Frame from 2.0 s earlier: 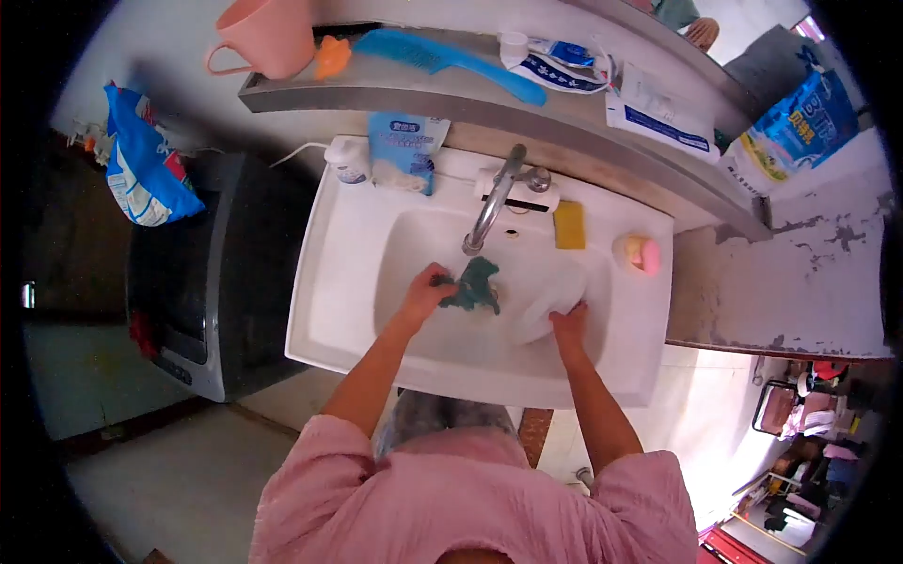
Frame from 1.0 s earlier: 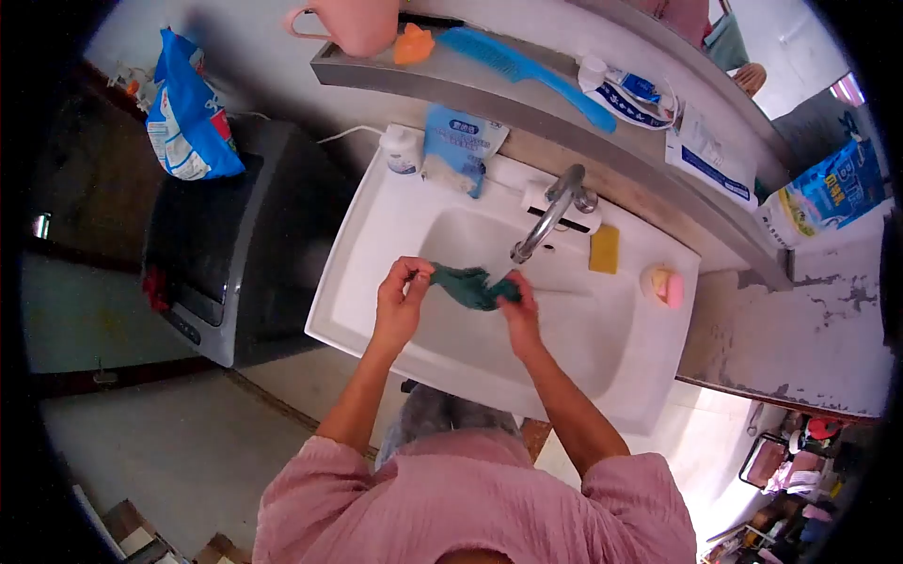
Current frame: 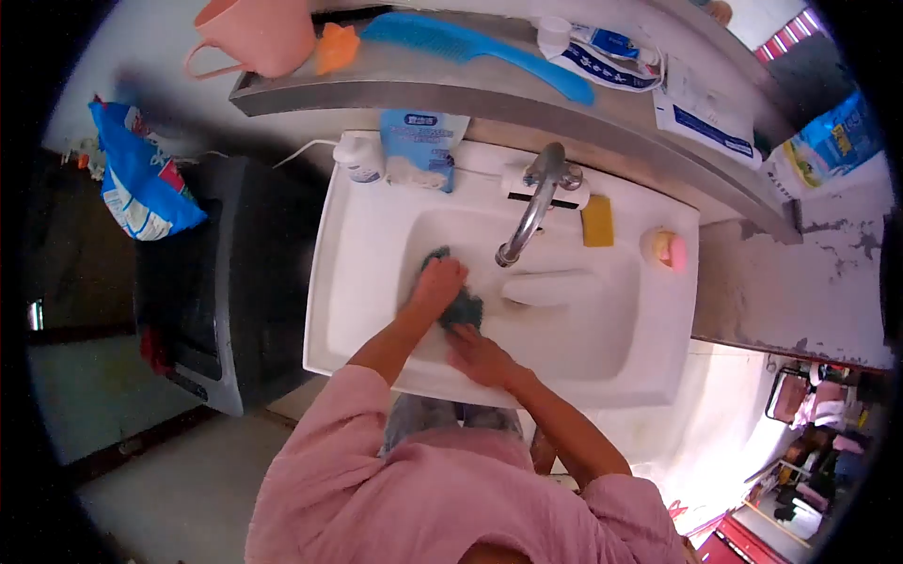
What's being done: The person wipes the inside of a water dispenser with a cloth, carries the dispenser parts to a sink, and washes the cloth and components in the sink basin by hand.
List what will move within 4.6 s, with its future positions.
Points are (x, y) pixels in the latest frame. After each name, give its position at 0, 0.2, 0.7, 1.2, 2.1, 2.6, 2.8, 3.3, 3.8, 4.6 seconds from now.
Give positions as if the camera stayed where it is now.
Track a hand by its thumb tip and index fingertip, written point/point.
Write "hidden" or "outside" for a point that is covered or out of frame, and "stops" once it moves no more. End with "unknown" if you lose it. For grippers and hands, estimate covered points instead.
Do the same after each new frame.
green cleaning cloth: (454, 296) (476, 311) (458, 320) (457, 322) (443, 269) (381, 292) (376, 297) (370, 329) (384, 329) (488, 315)
left hand: (459, 281)/(454, 272) (479, 319)/(473, 310) (482, 328)/(476, 316) (484, 338)/(481, 329) (438, 249)/(428, 254) (376, 342)/(372, 337) (403, 286)/(396, 268) (391, 294)/(387, 282) (400, 280)/(399, 277) (440, 317)/(440, 311)
right hand: (451, 358)/(454, 337) (452, 361)/(456, 344) (450, 365)/(456, 340) (448, 357)/(453, 334) (464, 318)/(459, 304) (404, 331)/(404, 306) (376, 358)/(372, 327) (370, 370)/(365, 338) (413, 356)/(400, 346) (496, 332)/(491, 325)

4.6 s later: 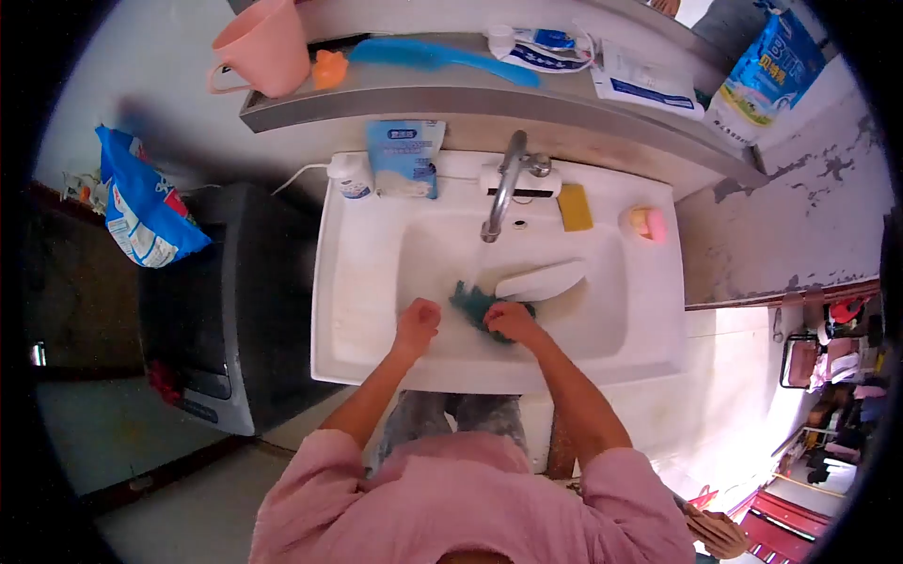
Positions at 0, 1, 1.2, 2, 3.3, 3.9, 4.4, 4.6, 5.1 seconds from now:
green cleaning cloth: (484, 310) (629, 322) (625, 319) (627, 319) (620, 326) (487, 298) (489, 305) (493, 314) (474, 280)
left hand: (439, 317)/(438, 311) (613, 284)/(606, 284) (613, 314)/(604, 306) (608, 301)/(600, 300) (607, 320)/(601, 317) (465, 296)/(452, 270) (480, 317)/(470, 297) (476, 340)/(473, 303) (467, 282)/(455, 260)
right hand: (494, 326)/(488, 320) (652, 325)/(656, 305) (631, 330)/(641, 305) (642, 326)/(650, 302) (627, 328)/(635, 299) (541, 338)/(535, 322) (523, 311)/(512, 314) (502, 299)/(489, 303) (479, 292)/(477, 284)

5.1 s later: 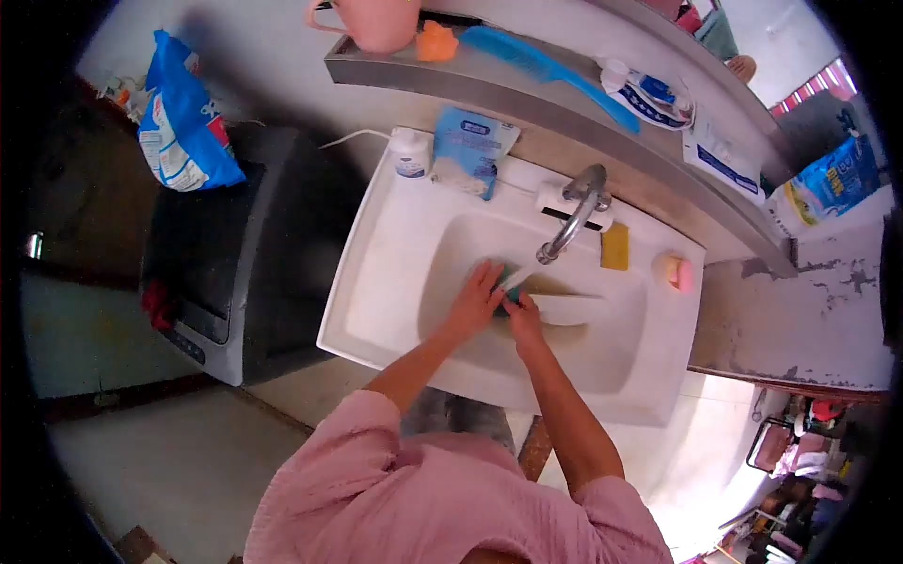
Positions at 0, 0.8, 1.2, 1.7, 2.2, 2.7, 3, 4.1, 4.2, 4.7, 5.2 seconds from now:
green cleaning cloth: (504, 290) (516, 324) (513, 304) (508, 303) (503, 307) (527, 317) (527, 323) (648, 338) (651, 348) (617, 379) (512, 305)
left hand: (498, 291)/(492, 266) (548, 380)/(547, 364) (493, 280)/(485, 281) (484, 297)/(493, 274) (486, 337)/(487, 333) (532, 317)/(525, 310) (539, 326)/(532, 320) (642, 367)/(658, 353) (642, 381)/(654, 372) (591, 412)/(598, 407) (478, 285)/(480, 274)
right hand: (504, 303)/(504, 294) (533, 313)/(513, 312) (530, 289)/(530, 281) (535, 310)/(537, 275) (504, 341)/(502, 330) (541, 308)/(523, 304) (537, 306)/(520, 302) (667, 374)/(671, 359) (666, 390)/(673, 378) (619, 414)/(628, 416) (551, 323)/(558, 316)

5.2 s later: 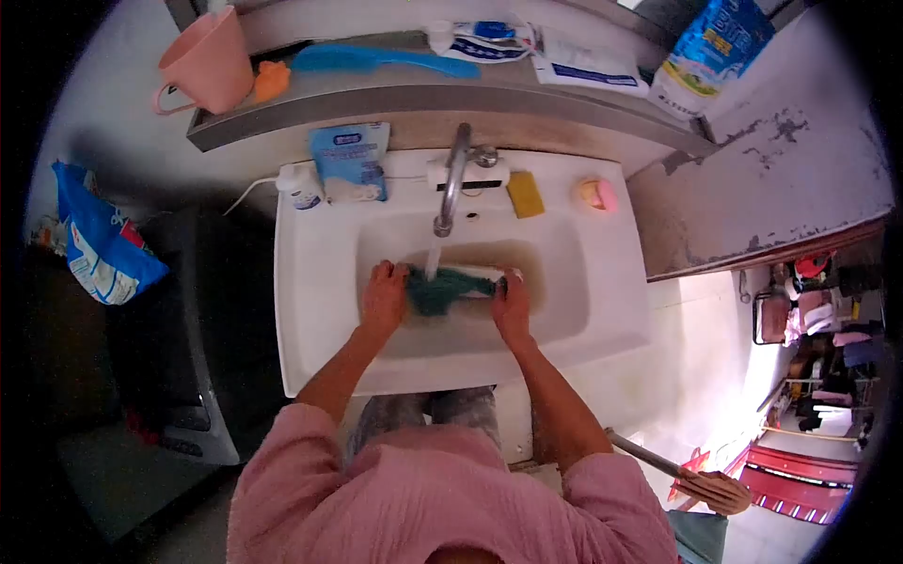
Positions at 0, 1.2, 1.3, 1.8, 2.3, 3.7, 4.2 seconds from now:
green cleaning cloth: (444, 288) (447, 282) (446, 291) (474, 308) (447, 282) (461, 297) (459, 303)
left hand: (405, 282)/(403, 271) (417, 296)/(415, 282) (413, 292)/(409, 279) (501, 330)/(493, 315) (404, 268)/(400, 266) (471, 295)/(466, 283) (444, 305)/(450, 279)
right hand: (488, 290)/(494, 281) (473, 195)/(461, 164) (484, 202)/(470, 175) (483, 282)/(461, 288) (486, 269)/(483, 265) (471, 271)/(450, 269) (496, 276)/(477, 270)

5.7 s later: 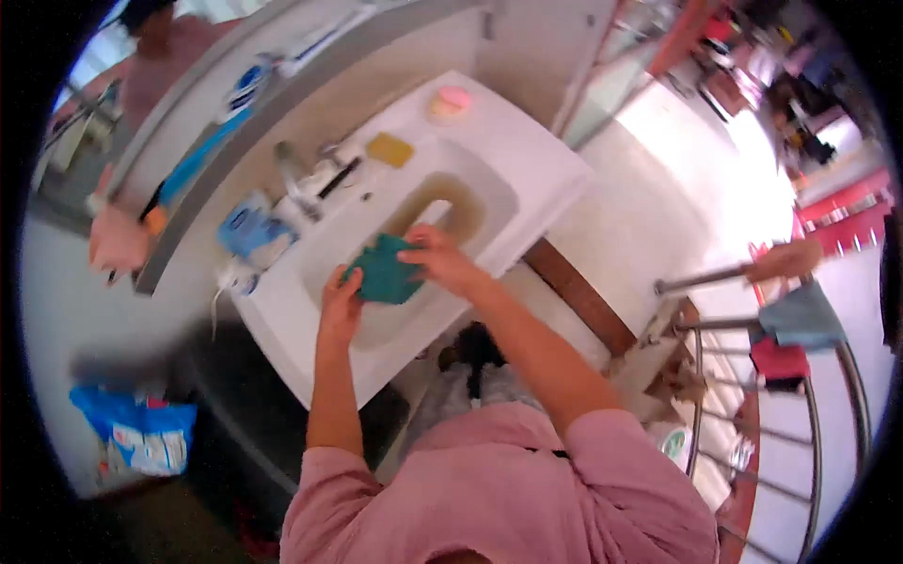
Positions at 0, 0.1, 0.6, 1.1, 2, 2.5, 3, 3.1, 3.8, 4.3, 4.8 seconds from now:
green cleaning cloth: (385, 271) (382, 282) (336, 268) (403, 283) hidden hidden hidden hidden (396, 280) (396, 280) (381, 280)
round tub lid with green label: (676, 447) (676, 447) (676, 447) (676, 447) (671, 444) (669, 466) (664, 465) hidden hidden hidden hidden
left hand: (358, 270)/(358, 270) (363, 276)/(359, 279) (339, 258)/(358, 248) (431, 274)/(419, 254) (674, 434)/(675, 426) (668, 465)/(667, 457) (632, 471)/(636, 467) (635, 466)/(638, 464) (634, 436)/(635, 437) (529, 287)/(526, 285) (381, 276)/(373, 269)
right hand: (400, 256)/(410, 252) (394, 269)/(407, 260) (424, 273)/(428, 264) (656, 432)/(655, 431) (657, 460)/(655, 462) (663, 481)/(663, 485) (668, 472)/(669, 473) (671, 458)/(673, 457) (668, 447)/(668, 447) (653, 361)/(652, 354) (458, 267)/(453, 264)

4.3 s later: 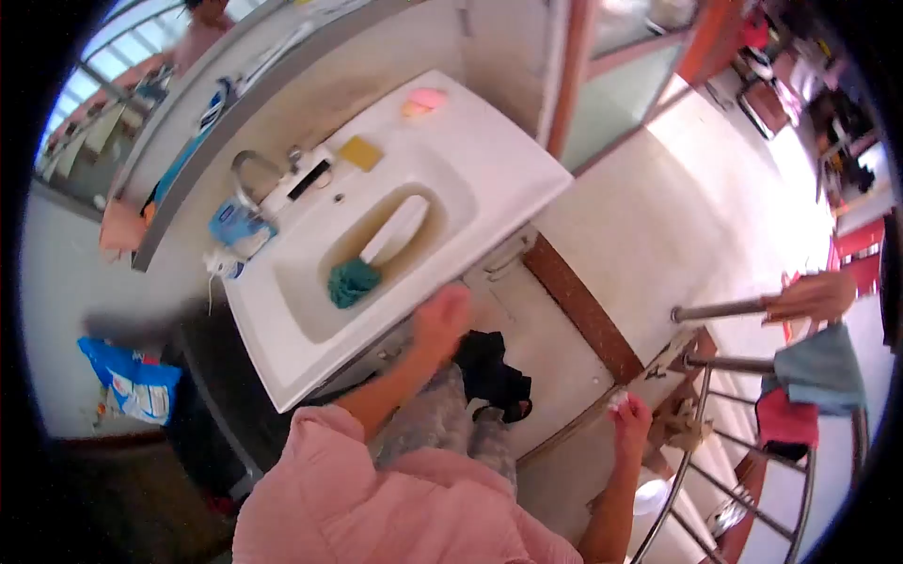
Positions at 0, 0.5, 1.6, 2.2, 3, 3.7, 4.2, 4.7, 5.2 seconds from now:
green cleaning cloth: (351, 282) (337, 279) (339, 259) (313, 271) (273, 316) (268, 321) (271, 321) (283, 319) (224, 303)
left hand: (463, 302)/(462, 299) (339, 276)/(337, 268) (346, 255)/(322, 249) (313, 254)/(313, 252) (274, 316)/(272, 315) (274, 290)/(271, 298) (268, 288)/(264, 291) (277, 296)/(274, 304) (224, 286)/(227, 295)
right hand: (622, 404)/(624, 395) (383, 273)/(383, 270) (354, 249)/(337, 259) (309, 258)/(306, 253) (294, 357)/(278, 337) (290, 369)/(280, 343) (295, 370)/(281, 344) (301, 373)/(293, 346) (266, 341)/(263, 335)

